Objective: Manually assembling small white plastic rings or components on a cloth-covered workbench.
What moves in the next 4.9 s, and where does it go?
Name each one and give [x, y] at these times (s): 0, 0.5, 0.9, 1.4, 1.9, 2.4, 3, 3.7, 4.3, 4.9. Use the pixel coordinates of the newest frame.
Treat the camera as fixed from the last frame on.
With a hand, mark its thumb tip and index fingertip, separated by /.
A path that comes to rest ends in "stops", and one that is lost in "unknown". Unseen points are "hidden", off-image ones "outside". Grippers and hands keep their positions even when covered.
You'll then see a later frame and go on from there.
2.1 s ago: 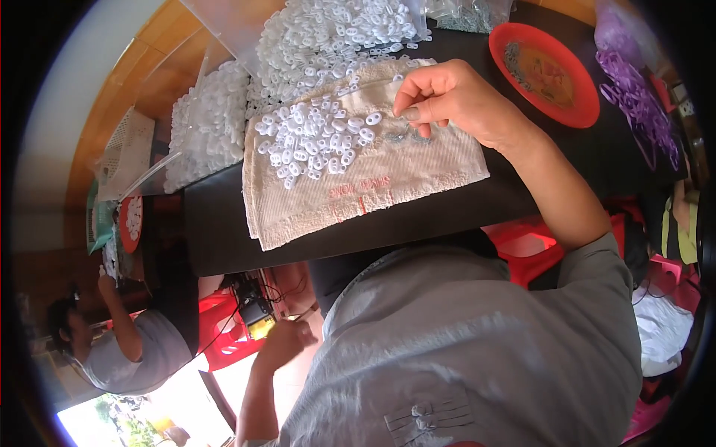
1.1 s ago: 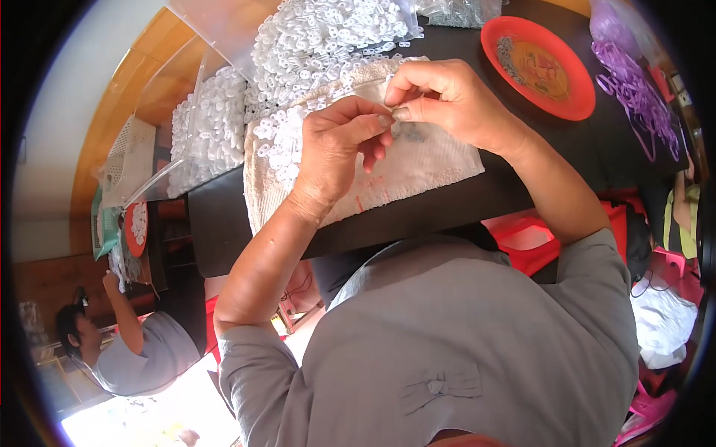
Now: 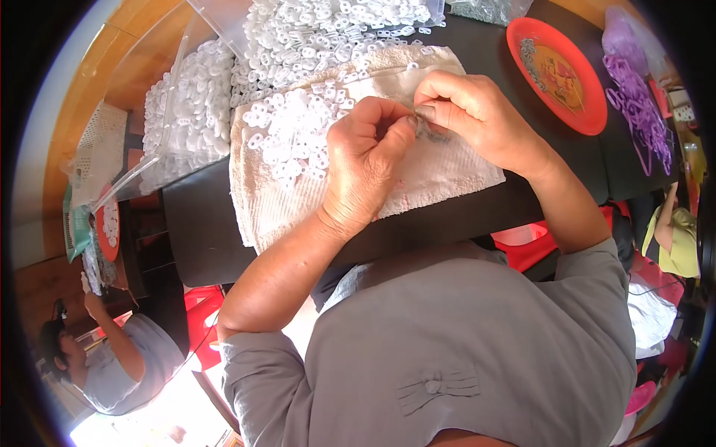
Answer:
left hand: [408, 120]/[409, 118] [413, 125]/[406, 118] [409, 134]/[413, 121] [409, 136]/[404, 130] [408, 133]/[408, 127] [408, 123]/[410, 123] [419, 132]/[418, 133] [415, 128]/[420, 125] [409, 119]/[415, 122] [413, 111]/[418, 118]
right hand: [427, 109]/[429, 108] [433, 112]/[436, 110] [435, 125]/[440, 127] [431, 119]/[438, 113] [433, 121]/[439, 114] [434, 117]/[442, 112] [437, 114]/[444, 111] [435, 115]/[439, 111] [442, 114]/[444, 109] [440, 115]/[433, 103]

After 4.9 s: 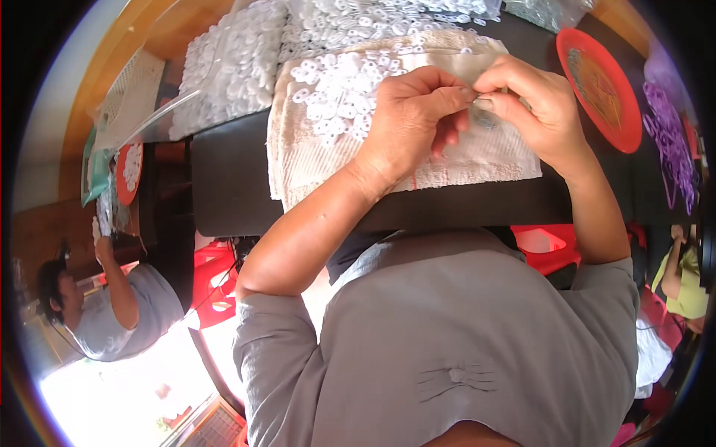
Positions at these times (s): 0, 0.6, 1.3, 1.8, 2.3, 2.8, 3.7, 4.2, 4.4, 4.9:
small metal wire ring: [474, 98] [425, 118] [410, 134] [404, 132] [403, 130] [411, 99] [423, 88] [434, 74] [439, 67] [435, 72]
white oval plastic piece: hidden hidden hidden hidden hidden [407, 97] [418, 89] [429, 74] [422, 72] [423, 73]
left hand: [464, 89]/[467, 98] [367, 69]/[369, 72] [355, 151]/[361, 140] [355, 145]/[358, 138] [353, 139]/[353, 130] [399, 94]/[404, 97] [416, 90]/[415, 91] [427, 78]/[429, 77] [417, 72]/[421, 74] [418, 74]/[422, 76]
right hand: [490, 99]/[485, 86] [441, 121]/[444, 114] [421, 135]/[424, 132] [420, 132]/[419, 129] [415, 131]/[415, 126] [422, 103]/[421, 96] [432, 88]/[429, 89] [445, 76]/[448, 77] [451, 70]/[454, 70] [445, 74]/[449, 72]

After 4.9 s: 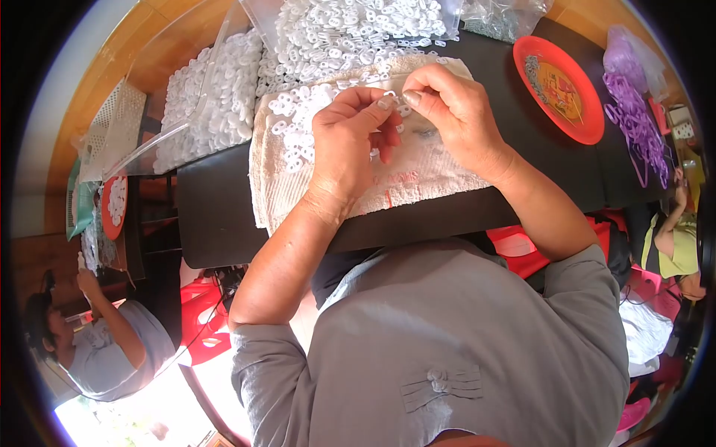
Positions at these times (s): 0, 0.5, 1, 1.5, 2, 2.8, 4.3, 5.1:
white oval plastic piece: [390, 97] [393, 98] [394, 99] [396, 105] [397, 94] [393, 99] [401, 85] [390, 91]
left hand: [386, 99]/[390, 100] [392, 99]/[394, 103] [391, 102]/[393, 103] [396, 105]/[396, 108] [382, 90]/[391, 96] [391, 100]/[395, 99] [365, 87]/[363, 87] [384, 98]/[378, 99]
right hand: [411, 97]/[414, 94] [415, 92]/[416, 90] [416, 94]/[418, 93] [413, 101]/[416, 99] [416, 90]/[419, 89] [416, 91]/[418, 90] [404, 84]/[397, 85] [397, 86]/[394, 96]

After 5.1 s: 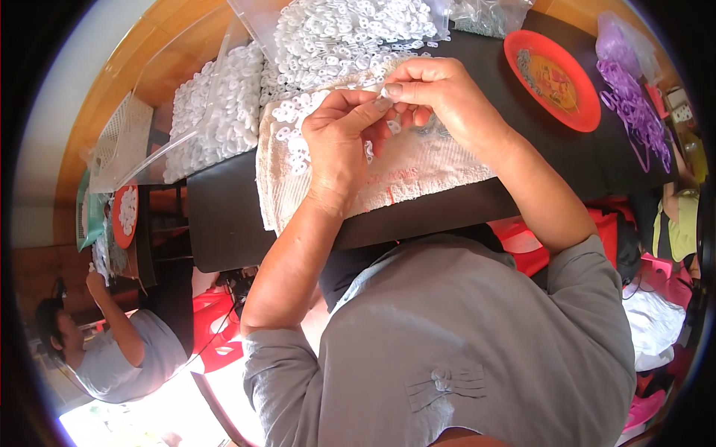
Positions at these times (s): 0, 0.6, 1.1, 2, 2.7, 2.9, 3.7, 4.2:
beige towel with red lettering: [378, 148] [378, 148] [378, 148] [378, 148] [420, 137] [420, 137] [409, 136] [410, 141]
clear bag of assembled white pieces: [211, 108] [211, 108] [211, 108] [211, 108] [211, 108] [211, 108] [211, 104] [226, 100]
white oval plastic piece: [385, 93] [392, 109] [389, 116] [261, 126] hidden hidden hidden hidden
left hand: [379, 100]/[374, 101] [405, 122]/[390, 100] [405, 124]/[391, 110] [269, 94]/[260, 82] [377, 126]/[356, 104] [377, 126]/[358, 101] [234, 117]/[212, 127] [254, 104]/[233, 113]
right hand: [391, 87]/[389, 98] [397, 98]/[403, 117] [396, 106]/[397, 122] [436, 76]/[424, 71] [491, 93]/[471, 80] [490, 94]/[470, 85] [458, 79]/[456, 78] [458, 81]/[456, 79]

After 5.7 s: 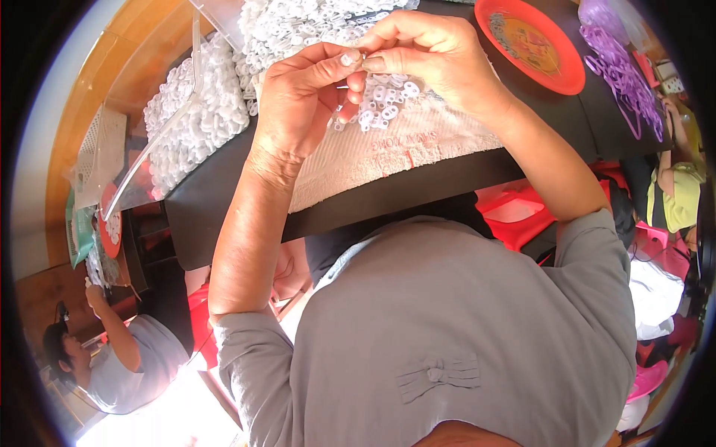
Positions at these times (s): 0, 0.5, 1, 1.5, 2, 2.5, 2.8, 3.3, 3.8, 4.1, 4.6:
small metal wire ring: [362, 56] [374, 50] [367, 66] [366, 64] [365, 62] [356, 72] [360, 69] [362, 76] [355, 83] [359, 73] [359, 78]
white oval plastic piece: hidden hidden hidden [348, 89] [361, 69] [351, 73] [350, 72] [351, 78] stops
left hand: [351, 49]/[361, 62] [366, 117]/[356, 109] [365, 129]/[357, 121] [348, 95]/[344, 94] [357, 73]/[356, 69] [344, 76]/[342, 66] [344, 76]/[338, 65] [350, 81]/[341, 70] stops
right hand: [370, 62]/[361, 52] [383, 54]/[377, 51] [375, 68]/[375, 67] [374, 70]/[371, 65] [374, 62]/[371, 57] [370, 75]/[362, 69] [372, 69]/[368, 69] [373, 78]/[374, 74] [370, 83]/[368, 82] [371, 73]/[372, 77] [375, 78]/[373, 77]

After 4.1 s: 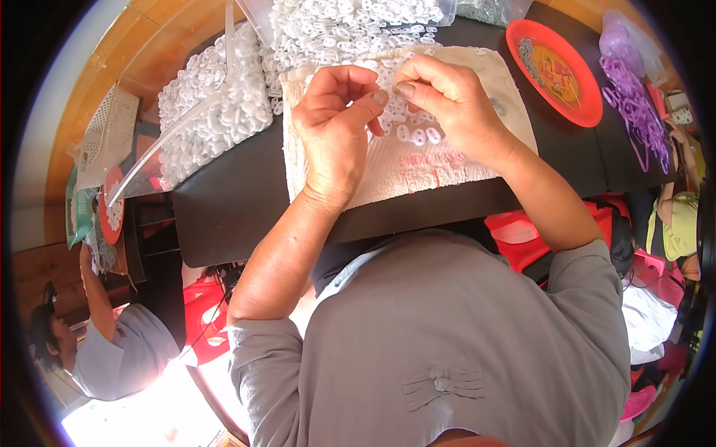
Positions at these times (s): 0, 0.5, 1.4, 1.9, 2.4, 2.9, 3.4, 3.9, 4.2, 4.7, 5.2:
white oval plastic piece: [380, 91] [384, 92] [395, 85] [393, 95] [391, 92] [388, 88] [388, 89] stops
left hand: [383, 95]/[371, 79] [386, 99]/[374, 83] [369, 77]/[372, 78] [378, 86]/[388, 91] [382, 88]/[388, 88] [383, 90]/[383, 88] [383, 94]/[383, 91] [386, 99]/[384, 94] [382, 97]/[379, 93] [384, 100]/[381, 99] [380, 96]/[378, 95]

